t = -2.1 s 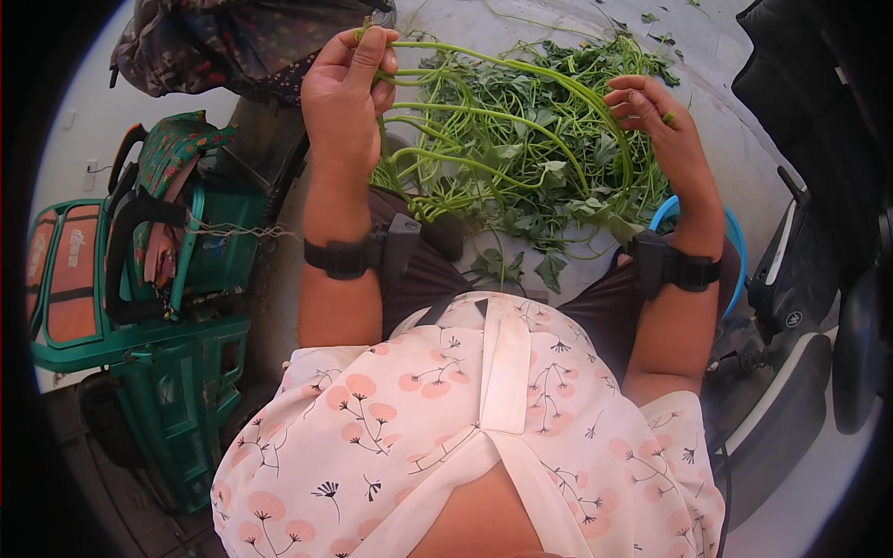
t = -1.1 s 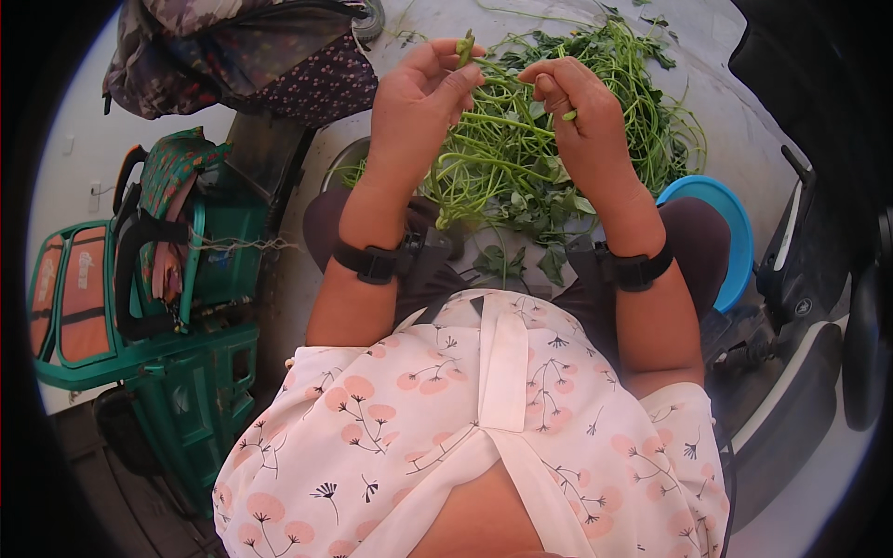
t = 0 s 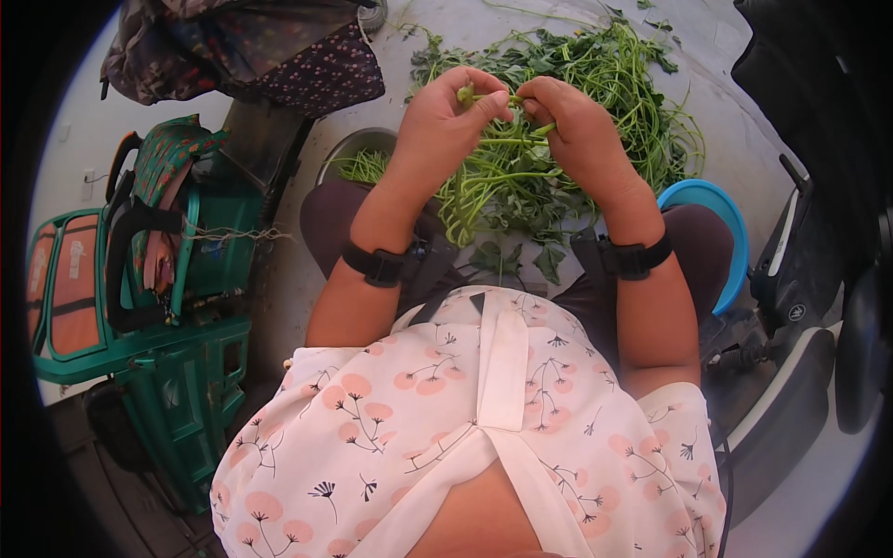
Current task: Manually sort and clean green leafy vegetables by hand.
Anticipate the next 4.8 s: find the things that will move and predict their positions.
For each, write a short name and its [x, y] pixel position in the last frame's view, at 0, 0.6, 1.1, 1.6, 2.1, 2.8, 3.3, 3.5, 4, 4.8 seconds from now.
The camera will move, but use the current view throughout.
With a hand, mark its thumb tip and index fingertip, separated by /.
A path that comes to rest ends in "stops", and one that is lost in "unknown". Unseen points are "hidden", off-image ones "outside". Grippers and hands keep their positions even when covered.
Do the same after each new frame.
long leafy green vine: [481, 142] [436, 127] [476, 157] [512, 177] [503, 173] [487, 175] [491, 184] [495, 185] [468, 153] [475, 166]
bunch of green leaf stalks: [540, 133] [570, 136] [567, 124] [558, 120] [541, 129] [528, 147] [527, 159] [538, 144] [555, 120] [543, 120]
left hand: [514, 93]/[511, 90] [449, 60]/[437, 40] [466, 84]/[445, 89] [501, 115]/[526, 121] [462, 111]/[476, 106] [490, 91]/[499, 97] [506, 97]/[513, 105] [515, 96]/[525, 102] [475, 71]/[450, 44] [476, 73]/[487, 63]
right hand: [544, 96]/[535, 87] [539, 129]/[526, 138] [532, 105]/[517, 117] [530, 108]/[523, 119] [512, 115]/[512, 129] [534, 128]/[526, 118] [525, 130]/[525, 123] [534, 114]/[533, 104] [527, 95]/[519, 116] [528, 113]/[502, 119]

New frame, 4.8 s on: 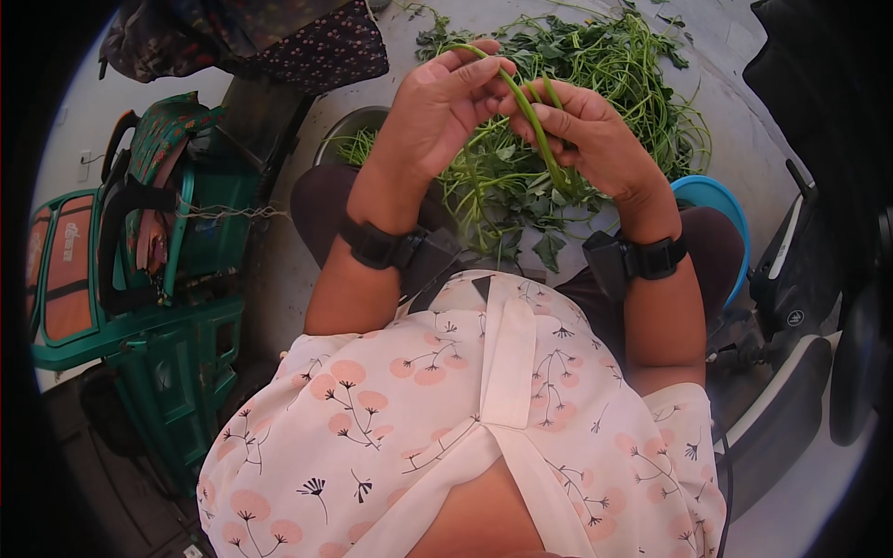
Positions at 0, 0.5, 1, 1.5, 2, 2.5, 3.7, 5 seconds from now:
long leafy green vine: [481, 146] [486, 161] [492, 166] [495, 174] [468, 156] [472, 148] [483, 165] [454, 142]
bunch of green leaf stalks: [555, 103] [555, 94] [544, 94] [535, 94] [563, 89] [557, 98] [575, 81] [657, 97]
left hand: [488, 51]/[499, 41] [531, 80]/[525, 84] [521, 90]/[522, 84] [528, 92]/[538, 70] [480, 56]/[442, 27] [507, 64]/[422, 30] [515, 74]/[465, 38] [419, 27]/[417, 21]
right hand: [540, 95]/[512, 100] [538, 86]/[541, 83] [533, 93]/[536, 81] [534, 91]/[533, 75] [548, 79]/[547, 100] [532, 105]/[534, 93] [554, 71]/[557, 72] [682, 36]/[656, 24]

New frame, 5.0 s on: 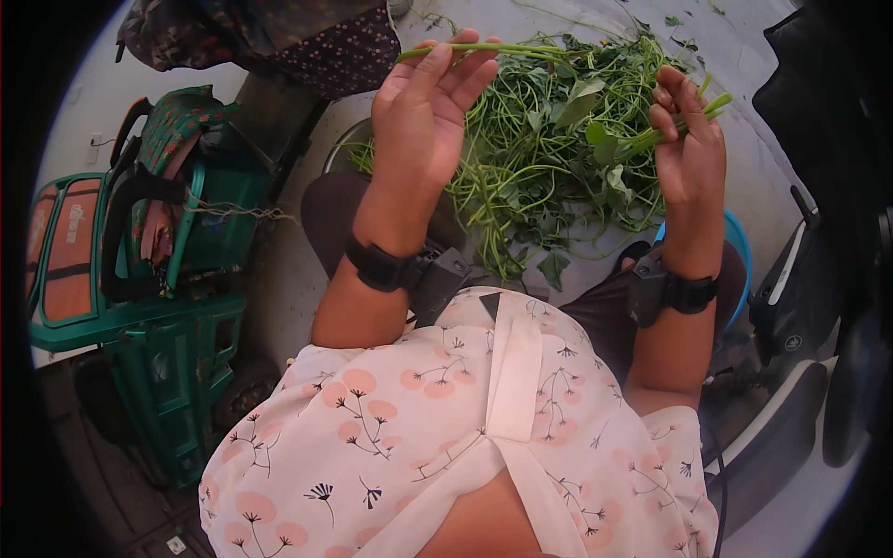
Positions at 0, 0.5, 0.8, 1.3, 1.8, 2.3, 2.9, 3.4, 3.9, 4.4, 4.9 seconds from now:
long leafy green vine: [472, 160] [487, 169] [479, 170] [483, 178] [544, 167] [567, 175] [485, 157] [504, 100] [536, 112] [521, 125] [442, 104]
bunch of green leaf stalks: [670, 126] [611, 120] [597, 122] [638, 109] [646, 103] [688, 100] [732, 119] [686, 98] [637, 98] [619, 93] [617, 104]
left hand: [444, 44]/[442, 37] [506, 59]/[501, 51] [479, 45]/[476, 40] [508, 69]/[504, 63] [529, 161]/[510, 147] [570, 203]/[575, 187] [507, 102]/[506, 75] outside [592, 17]/[601, 16] [565, 54]/[557, 32] outside
right hand: [697, 66]/[673, 53] [572, 114]/[569, 95] [572, 114]/[569, 110] [606, 78]/[597, 69] [621, 81]/[614, 76] [670, 66]/[658, 60] [727, 75]/[720, 60] [661, 68]/[636, 46] [612, 76]/[604, 61] [593, 75]/[589, 72] [594, 101]/[578, 103]

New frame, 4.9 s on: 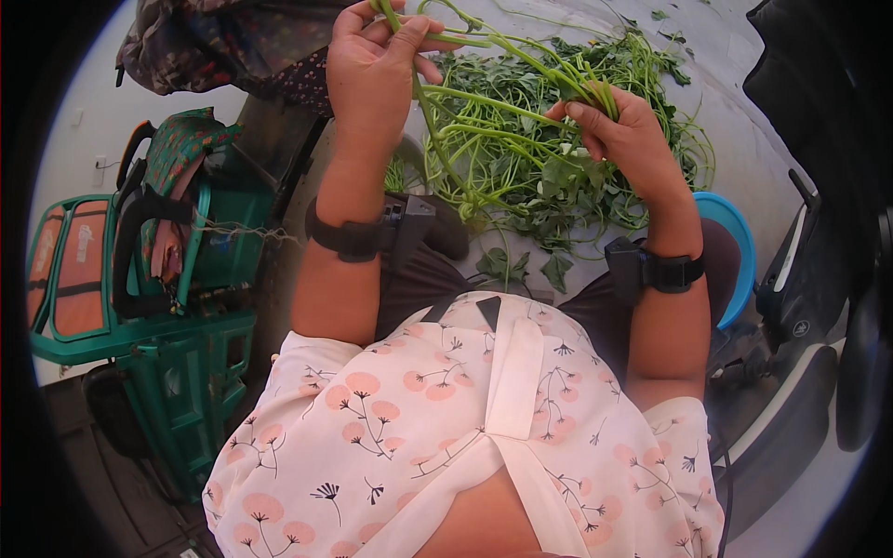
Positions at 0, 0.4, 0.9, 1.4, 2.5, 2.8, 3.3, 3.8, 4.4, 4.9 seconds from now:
long leafy green vine: [427, 114] [445, 137] [434, 183] [401, 197] [353, 182] [344, 182] [348, 181] [358, 173] [416, 194] [350, 183]
bunch of green leaf stalks: [597, 100] [584, 120] [518, 136] [526, 142] [508, 167] [587, 167] [623, 165] [634, 158] [484, 161] [622, 138]
left hand: [429, 13]/outside [461, 37]/[441, 16] [460, 90]/[451, 63] [416, 108]/[420, 87] [328, 106]/[342, 112] [287, 111]/[305, 117] [297, 106]/[317, 115] [288, 106]/[305, 115] [416, 109]/[425, 121] [321, 99]/[338, 104]
right hand: [574, 100]/[560, 104] [563, 110]/[555, 97] [523, 130]/[503, 102] [512, 131]/[508, 114] [487, 165]/[488, 166] [571, 163]/[578, 160] [609, 140]/[613, 130] [628, 148]/[640, 145] [475, 156]/[461, 134] [591, 132]/[596, 122]

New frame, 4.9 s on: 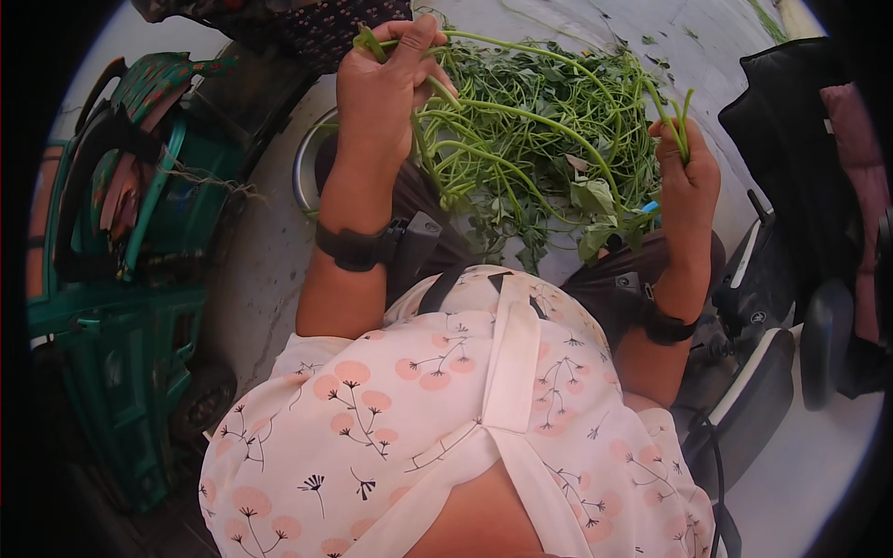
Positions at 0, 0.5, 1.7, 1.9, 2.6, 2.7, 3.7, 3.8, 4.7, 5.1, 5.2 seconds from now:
long leafy green vine: [426, 114] [447, 114] [495, 143] [509, 146] [512, 117] [514, 116] [561, 114] [571, 110] [550, 118] [531, 122] [534, 122]
bunch of green leaf stalks: [677, 137] [554, 154] [592, 120] [606, 118] [687, 99] [673, 101] [614, 102] [611, 103] [583, 76] [560, 100] [571, 102]
left hand: [433, 15]/[439, 30] [488, 18]/[495, 22] [542, 59]/[535, 58] [559, 84]/[550, 60] [540, 47]/[535, 18] [547, 39]/[542, 13] [594, 61]/[579, 51] [593, 63]/[567, 52] [565, 42]/[574, 70] [549, 50]/[541, 45] [553, 56]/[545, 62]
right hand: [654, 127]/[657, 120] [544, 143]/[540, 119] [561, 100]/[556, 110] [577, 98]/[581, 102] [658, 60]/[651, 54] [640, 64]/[632, 56] [608, 80]/[608, 47] [605, 82]/[602, 49] [566, 60]/[559, 36] [576, 95]/[569, 59] [591, 96]/[578, 60]

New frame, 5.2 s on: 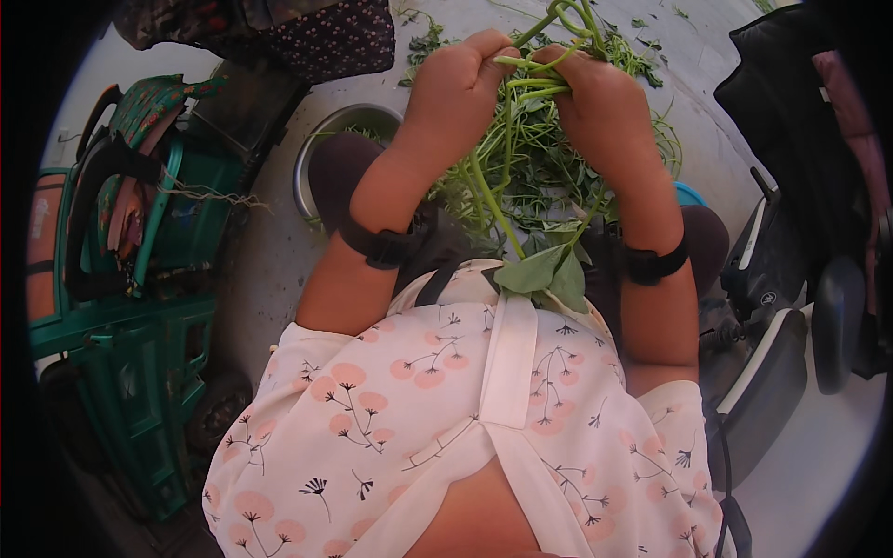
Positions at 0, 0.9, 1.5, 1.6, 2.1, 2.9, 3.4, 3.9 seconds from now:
long leafy green vine: [508, 112] [506, 113] [512, 112] [501, 105] [506, 102] [491, 91] [432, 100] [398, 93]
bunch of green leaf stalks: [544, 88] [545, 92] [579, 77] [592, 72] [565, 92] [575, 95] [576, 107] [624, 122]
left hand: [517, 43]/[512, 51] [516, 54]/[517, 68] [525, 48]/[527, 69] [512, 45]/[512, 61] [532, 39]/[526, 42] [510, 38]/[504, 25] [435, 2]/[455, 17] outside/[405, 7]
right hand: [564, 79]/[546, 44] [543, 80]/[536, 56] [569, 50]/[546, 60] [581, 42]/[557, 54] [528, 81]/[535, 63] [548, 74]/[544, 43] [548, 99]/[532, 85] [597, 111]/[587, 99]

